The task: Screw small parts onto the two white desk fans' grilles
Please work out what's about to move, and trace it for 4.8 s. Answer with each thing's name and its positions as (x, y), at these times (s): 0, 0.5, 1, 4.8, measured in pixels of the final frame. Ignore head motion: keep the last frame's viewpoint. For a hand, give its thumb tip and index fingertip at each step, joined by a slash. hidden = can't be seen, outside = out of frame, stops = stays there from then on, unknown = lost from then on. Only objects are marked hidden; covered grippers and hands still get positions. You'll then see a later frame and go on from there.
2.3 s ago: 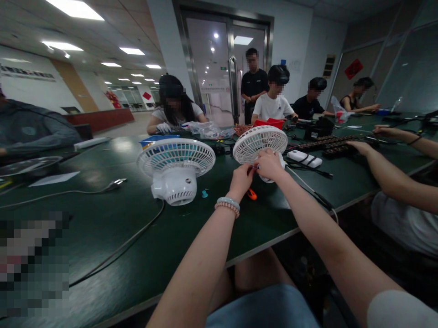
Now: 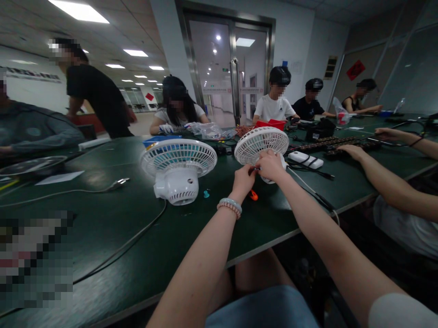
small teal plastic part: (206, 195) (206, 195) (206, 195) (258, 172)
right hand: (258, 170)/(257, 168) (259, 171)/(257, 169) (227, 218)/(212, 207) (249, 180)/(237, 175)

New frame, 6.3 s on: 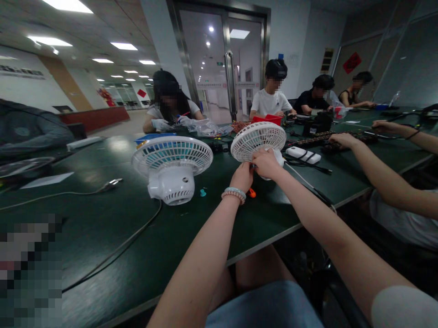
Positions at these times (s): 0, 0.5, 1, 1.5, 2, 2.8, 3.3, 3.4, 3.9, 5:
left hand: (252, 169)/(254, 166) (237, 172)/(239, 172) (236, 184)/(238, 181) (236, 178)/(238, 178) (239, 173)/(242, 171) (248, 169)/(251, 170) stops

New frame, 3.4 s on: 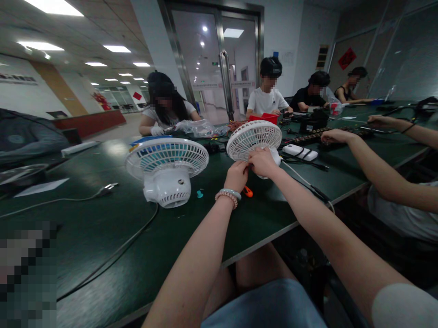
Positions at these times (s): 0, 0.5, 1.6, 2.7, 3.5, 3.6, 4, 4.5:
orange and black screwdriver: (247, 190) (247, 190) (247, 190) hidden (223, 177) stops
left hand: (246, 168)/(252, 167) (246, 168)/(250, 165) (243, 170)/(249, 167) (240, 192)/(233, 181) (218, 173)/(217, 180) stops

